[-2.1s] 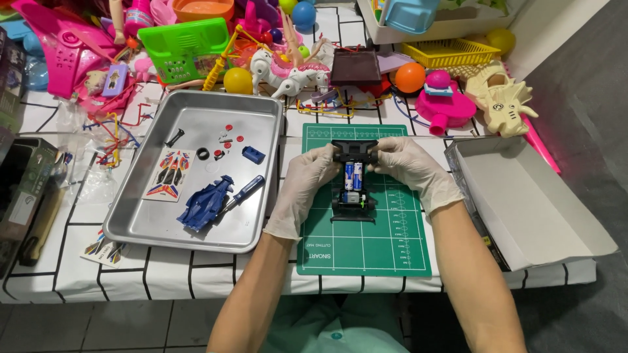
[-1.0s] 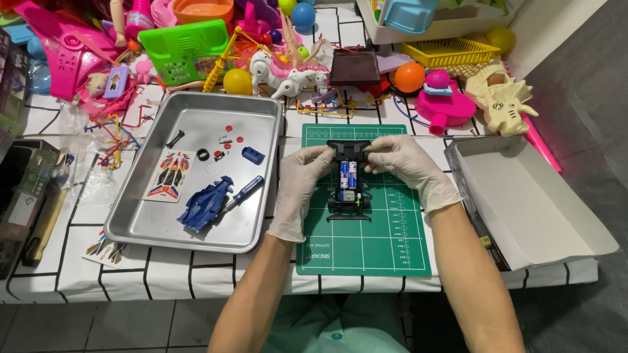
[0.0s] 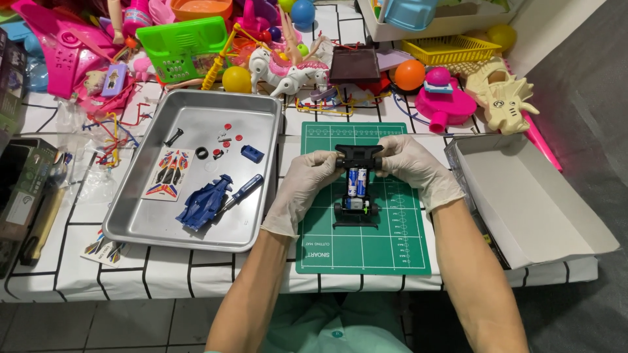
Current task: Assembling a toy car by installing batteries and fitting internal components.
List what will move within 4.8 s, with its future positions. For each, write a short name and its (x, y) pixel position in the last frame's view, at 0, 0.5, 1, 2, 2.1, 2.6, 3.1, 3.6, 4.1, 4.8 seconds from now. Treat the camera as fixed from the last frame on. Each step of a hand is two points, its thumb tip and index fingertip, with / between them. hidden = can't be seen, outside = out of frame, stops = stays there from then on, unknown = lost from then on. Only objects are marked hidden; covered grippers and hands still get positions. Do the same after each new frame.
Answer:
small black rubber tire: (201, 153) (201, 153) (201, 153) (201, 153) (201, 153) (201, 153) (201, 153) (201, 153) (214, 149) (232, 144)
left hand: (342, 151)/(348, 156) (343, 153)/(347, 160) (342, 153)/(345, 160) (344, 157)/(335, 144) (344, 158)/(334, 142) (343, 156)/(333, 139) (340, 153)/(332, 141) (322, 141)/(322, 125) (216, 136)/(216, 126) (229, 147)/(237, 137)
right hand: (374, 164)/(376, 157) (372, 167)/(375, 158) (372, 166)/(374, 158) (371, 157)/(369, 144) (372, 158)/(369, 142) (372, 160)/(368, 137) (372, 155)/(368, 136) (372, 156)/(366, 140) (370, 150)/(364, 142) (368, 158)/(363, 143)

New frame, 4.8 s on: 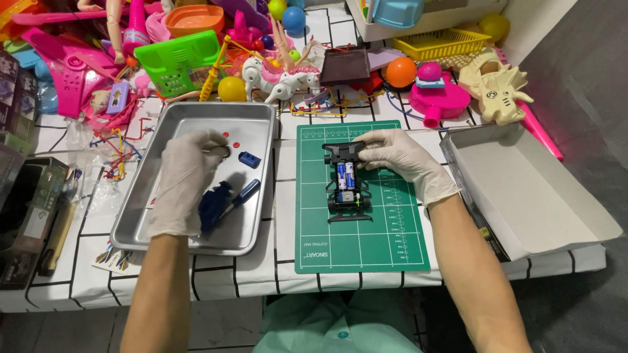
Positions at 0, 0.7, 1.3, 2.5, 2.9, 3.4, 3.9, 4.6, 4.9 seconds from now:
small black rubber tire: (225, 151) (323, 148) (323, 152) (326, 156) stops
left hand: (223, 154)/(230, 144) (324, 156)/(322, 139) (322, 154)/(321, 141) (325, 150)/(333, 146) (326, 152)/(333, 148) (326, 152)/(332, 150) (327, 152)/(332, 153) (325, 152)/(331, 154) (325, 149)/(331, 148)

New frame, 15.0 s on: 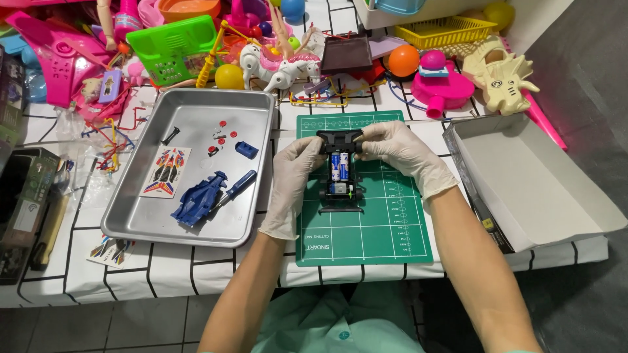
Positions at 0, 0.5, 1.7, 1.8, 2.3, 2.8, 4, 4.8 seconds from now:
left hand: (323, 140)/(323, 139) (322, 140)/(323, 138) (348, 167)/(320, 129) (351, 170)/(320, 129) (356, 174)/(328, 133) (355, 171)/(331, 133) (221, 175)/(208, 149) (292, 189)/(265, 149)
right hand: (356, 147)/(353, 137) (355, 144)/(351, 137) (345, 159)/(341, 129) (344, 161)/(340, 128) (343, 159)/(340, 128) (344, 160)/(342, 128) (348, 152)/(343, 129) (347, 149)/(346, 124)

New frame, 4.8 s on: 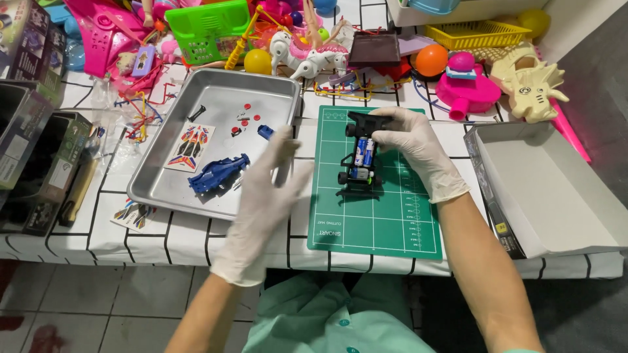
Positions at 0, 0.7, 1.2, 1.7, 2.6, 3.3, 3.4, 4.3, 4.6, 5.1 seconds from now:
left hand: (313, 168)/(291, 127) (385, 160)/(378, 154) stops
right hand: (369, 137)/(369, 113) (372, 130)/(371, 119) (368, 131)/(367, 120) (368, 143)/(369, 121) (361, 139)/(364, 116) (361, 134)/(358, 116) (361, 134)/(357, 116) (363, 135)/(360, 119) (365, 136)/(361, 119) (366, 142)/(367, 117)

